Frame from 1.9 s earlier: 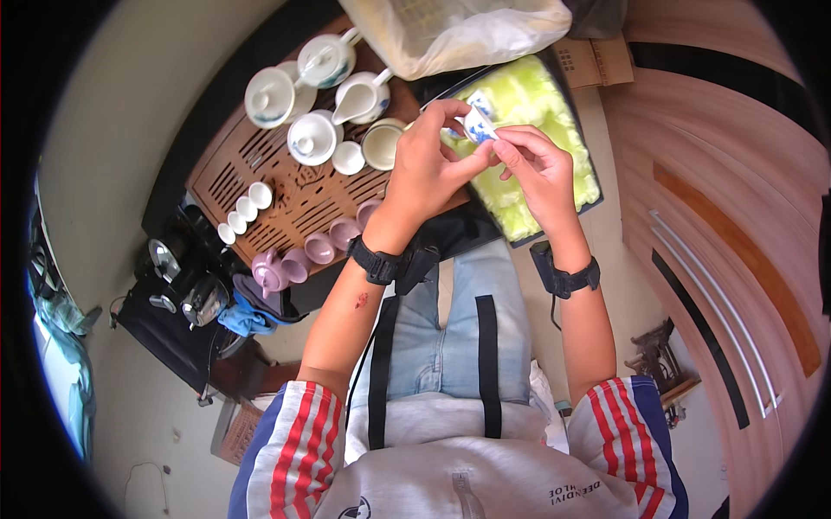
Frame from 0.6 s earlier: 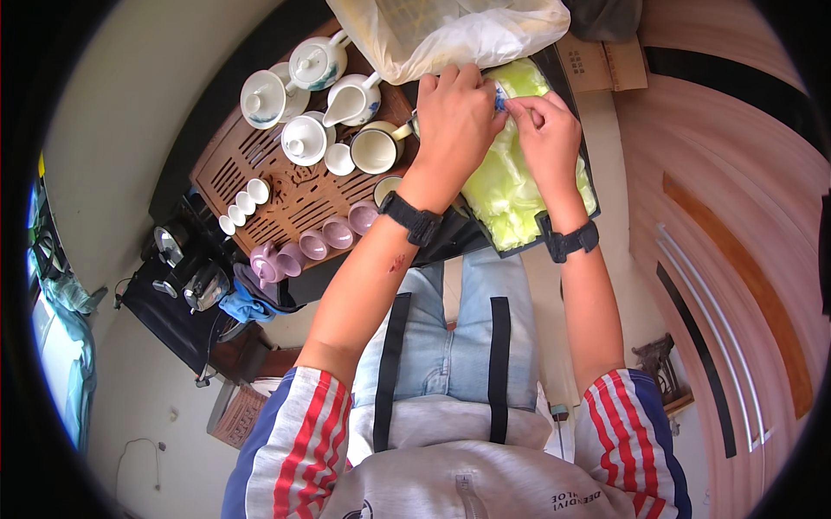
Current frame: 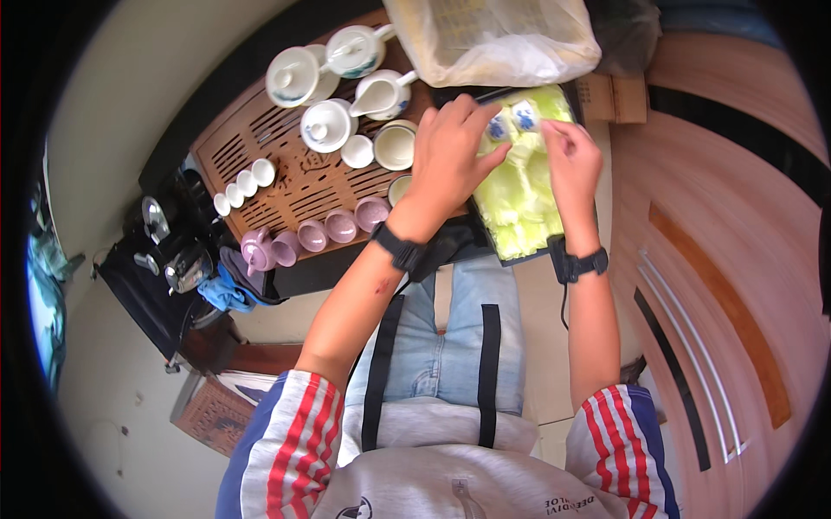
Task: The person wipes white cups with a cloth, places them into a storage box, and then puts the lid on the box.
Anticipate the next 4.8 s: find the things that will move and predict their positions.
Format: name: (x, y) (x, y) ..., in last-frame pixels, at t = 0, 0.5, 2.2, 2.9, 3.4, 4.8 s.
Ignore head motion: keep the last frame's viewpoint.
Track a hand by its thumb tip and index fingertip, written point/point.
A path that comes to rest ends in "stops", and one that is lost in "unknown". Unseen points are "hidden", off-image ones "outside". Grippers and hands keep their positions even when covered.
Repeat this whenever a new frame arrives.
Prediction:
small white cup with blue flowers: (264, 171) (264, 171) (545, 118) (560, 112) (555, 112) (553, 108)
left hand: (497, 147)/(493, 114) (312, 202)/(293, 182) (541, 143)/(543, 103) (558, 130)/(552, 100) (555, 130)/(548, 100) (357, 192)/(356, 173)
right hand: (541, 128)/(545, 129) (344, 231)/(348, 227) (552, 133)/(551, 132) (564, 112)/(569, 120) (567, 120)/(569, 119) (518, 154)/(532, 148)

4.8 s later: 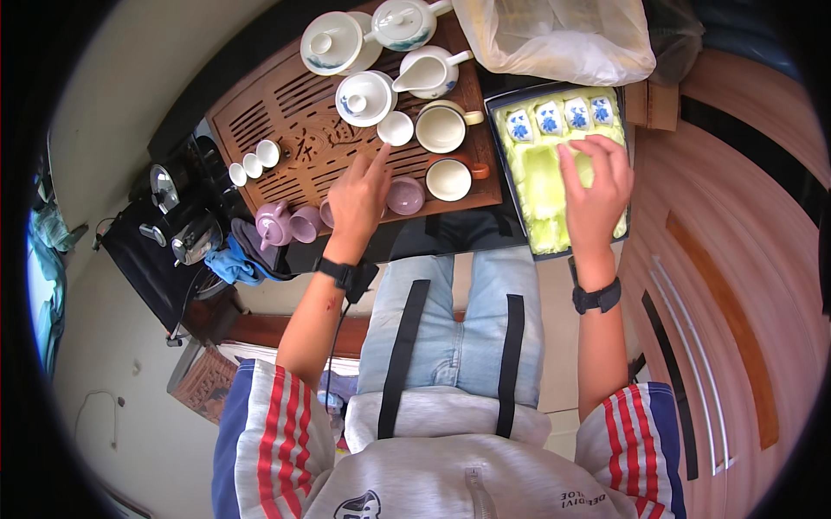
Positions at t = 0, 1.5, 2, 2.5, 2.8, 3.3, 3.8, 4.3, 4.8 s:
small white cup with blue flowers: (395, 128) (617, 235) (591, 239) (609, 217) (569, 246) (548, 263) (543, 250) (536, 233) (534, 230)
left hand: (386, 172)/(387, 152) (600, 252)/(627, 212) (576, 250)/(604, 229) (597, 231)/(613, 209) (562, 261)/(572, 233) (539, 283)/(551, 252) (521, 247)/(545, 236) (521, 237)/(534, 231) (523, 240)/(530, 225)
right hand: (563, 150)/(577, 146) (621, 243)/(607, 235) (576, 245)/(575, 247) (607, 227)/(606, 225) (574, 257)/(576, 255) (547, 278)/(551, 274) (538, 255)/(554, 254) (524, 244)/(536, 252) (524, 243)/(537, 235)

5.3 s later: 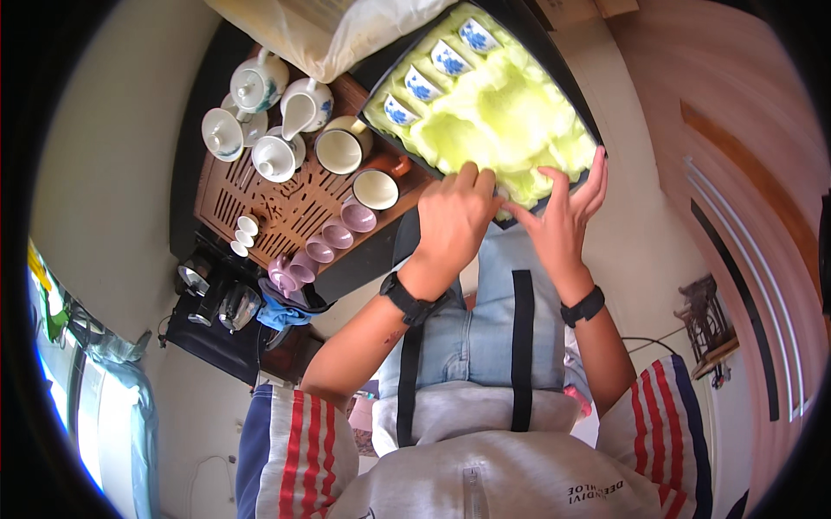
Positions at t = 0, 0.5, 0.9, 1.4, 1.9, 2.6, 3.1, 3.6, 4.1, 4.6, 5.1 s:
small white cup with blue flowers: (496, 197) (493, 196) (482, 195) (477, 201) (477, 209) (477, 209) (477, 209) (477, 209) (477, 209) (477, 209) hidden
small white cup with blue flowers: (247, 226) (247, 226) (247, 226) (247, 226) (247, 226) (247, 226) (247, 225) (290, 251) (446, 256) (523, 213) (501, 200)
left hand: (501, 203)/(486, 192) (446, 205)/(432, 201) (495, 206)/(476, 221) (482, 204)/(472, 208) (482, 214)/(472, 219) (465, 221)/(455, 223) (263, 235)/(256, 231) (292, 264)/(297, 252) (445, 249)/(454, 239) (519, 231)/(518, 214) (495, 202)/(489, 198)
right hand: (510, 202)/(549, 169) (505, 206)/(561, 158) (518, 186)/(559, 145) (519, 176)/(563, 148) (519, 178)/(557, 152) (501, 195)/(511, 175) (330, 279)/(330, 274) (329, 267)/(330, 226) (462, 253)/(431, 231) (526, 232)/(524, 193) (516, 209)/(512, 179)

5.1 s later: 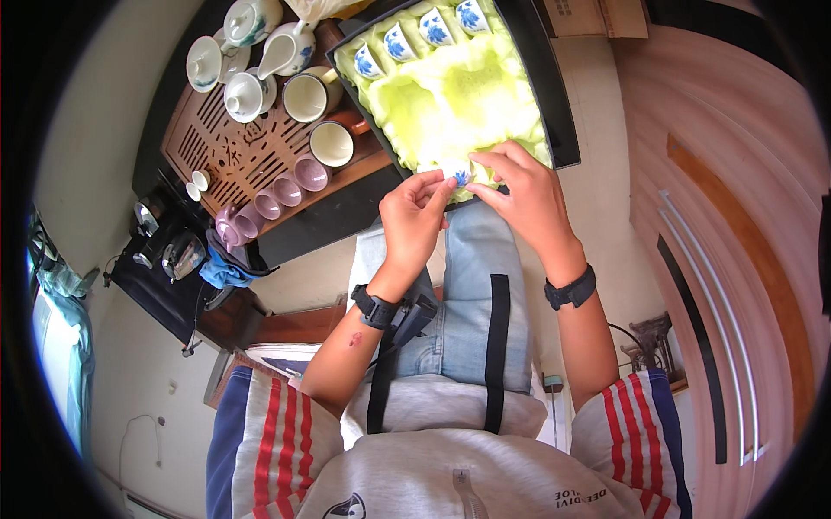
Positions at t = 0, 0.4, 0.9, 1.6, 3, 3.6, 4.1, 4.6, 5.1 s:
small white cup with blue flowers: (460, 176) (465, 171) (485, 162) hidden hidden hidden hidden (455, 175) (455, 175)
small white cup with blue flowers: (200, 180) (200, 180) (200, 180) (200, 180) (483, 161) (484, 155) (496, 163) (477, 164) (488, 167)
small white cup with blue flowers: (193, 191) (193, 191) (193, 191) (193, 191) (193, 191) (193, 191) (193, 191) (193, 191) (207, 180)
left hand: (453, 180)/(448, 177) (466, 175)/(458, 185) (486, 168)/(480, 179) (212, 188)/(179, 165) (482, 178)/(452, 130) (481, 158)/(462, 158) (499, 173)/(479, 174) (354, 198)/(337, 197) (215, 184)/(195, 170)
right hand: (473, 190)/(475, 158) (475, 178)/(478, 162) (494, 175)/(493, 154) (273, 204)/(272, 199) (500, 187)/(512, 159) (496, 170)/(496, 158) (508, 174)/(507, 157) (493, 155)/(488, 144) (280, 220)/(276, 214)

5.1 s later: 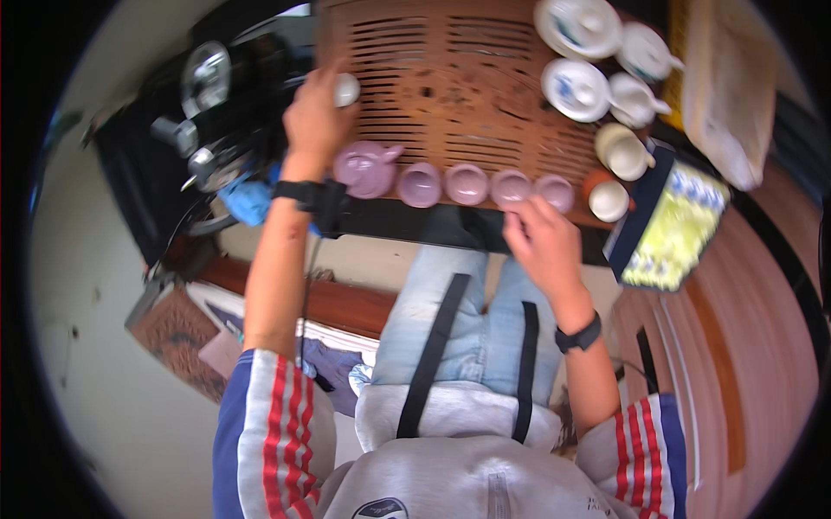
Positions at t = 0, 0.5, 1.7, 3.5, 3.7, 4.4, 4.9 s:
small white cup with blue flowers: (344, 90) (528, 202) (674, 281) (665, 259) (660, 259) (665, 266) (669, 267)
left hand: (353, 103)/(341, 67) (520, 224)/(535, 181) (655, 292)/(684, 273) (664, 249)/(652, 240) (651, 244)/(641, 242) (652, 270)/(636, 273) (497, 258)/(485, 256)
right hand: (512, 222)/(510, 212) (538, 243)/(554, 217) (657, 288)/(672, 263) (655, 262)/(667, 254) (656, 261)/(664, 254) (658, 259)/(668, 248) (597, 238)/(600, 224)

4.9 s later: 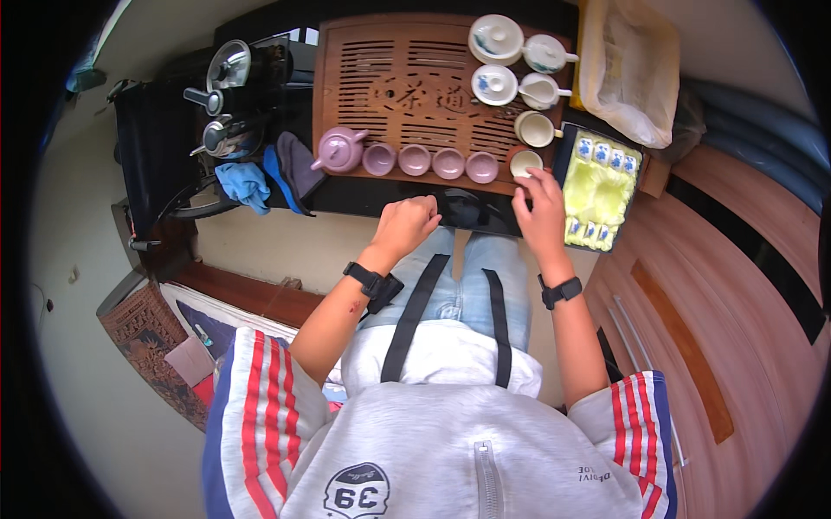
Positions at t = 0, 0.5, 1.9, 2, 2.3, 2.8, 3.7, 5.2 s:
white lidded gaiwan with blue flowers: (493, 84) (493, 84) (491, 89) (492, 89) (493, 88) (490, 89) (495, 89) (541, 101)
white porcelain pitcher: (539, 91) (539, 91) (539, 91) (539, 91) (539, 91) (539, 91) (539, 91) (570, 205)
left hand: (441, 217)/(431, 215) (418, 195)/(414, 187) (489, 110)/(486, 64) (488, 109)/(486, 64) (490, 109)/(488, 64) (491, 111)/(484, 66) (489, 115)/(491, 64) (553, 185)/(580, 184)
right hand: (521, 194)/(523, 182) (460, 182)/(467, 164) (473, 148)/(477, 135) (471, 149)/(475, 135) (477, 152)/(482, 137) (483, 152)/(488, 137) (566, 90)/(571, 72) (555, 235)/(565, 221)

